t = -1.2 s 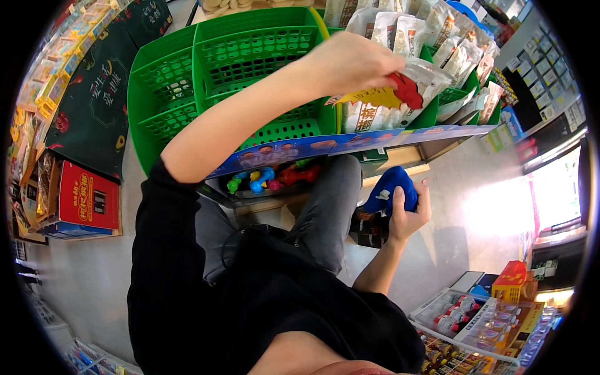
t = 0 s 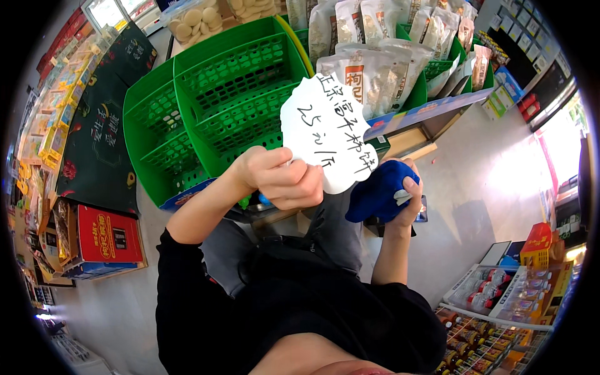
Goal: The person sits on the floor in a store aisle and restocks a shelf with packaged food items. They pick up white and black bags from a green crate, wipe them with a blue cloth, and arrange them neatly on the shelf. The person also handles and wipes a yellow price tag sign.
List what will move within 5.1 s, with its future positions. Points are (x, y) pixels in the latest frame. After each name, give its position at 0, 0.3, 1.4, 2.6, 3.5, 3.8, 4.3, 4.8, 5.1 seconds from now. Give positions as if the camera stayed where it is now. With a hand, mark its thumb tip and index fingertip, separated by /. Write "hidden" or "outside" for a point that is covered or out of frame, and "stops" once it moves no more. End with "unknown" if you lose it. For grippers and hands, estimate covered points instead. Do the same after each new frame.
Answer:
yellow and red price tag sign with white back: (328, 133) (336, 131) (368, 105) (361, 111) stops
blue cloth: (380, 192) (385, 189) (404, 195) (264, 206) (174, 177) (182, 178) (184, 184) (200, 173) (205, 177)
left hand: (308, 172)/(311, 176) (324, 167)/(323, 169) (384, 86)/(382, 78) (249, 218)/(235, 199) (175, 210)/(154, 189) (179, 213)/(156, 191) (177, 210)/(154, 190) (177, 213)/(180, 205) (185, 212)/(174, 209)
right hand: (407, 180)/(392, 169) (414, 175)/(401, 167) (437, 185)/(423, 173) (295, 187)/(280, 191) (186, 192)/(178, 190) (192, 190)/(185, 189) (184, 193)/(181, 184) (207, 175)/(204, 174) (219, 180)/(207, 176)

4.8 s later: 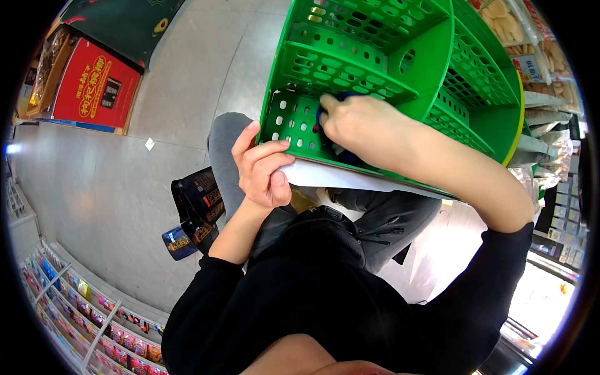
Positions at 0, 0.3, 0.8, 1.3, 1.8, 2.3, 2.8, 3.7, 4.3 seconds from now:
blue cloth: (337, 122) (331, 126) (294, 136) (326, 130) (301, 119) (353, 98) (313, 105) (314, 110) (376, 133)
left hand: (283, 169)/(287, 152) (295, 172)/(276, 156) (293, 170)/(278, 163) (306, 163)/(280, 156) (301, 162)/(283, 152) (346, 124)/(345, 80) (358, 133)/(351, 131) (341, 165)/(329, 156) (404, 111)/(379, 118)
right hand: (348, 135)/(342, 127) (353, 149)/(336, 127) (295, 127)/(306, 125) (348, 143)/(336, 126) (301, 110)/(309, 99) (379, 111)/(376, 100) (420, 152)/(417, 130) (420, 165)/(404, 137) (440, 186)/(453, 156)

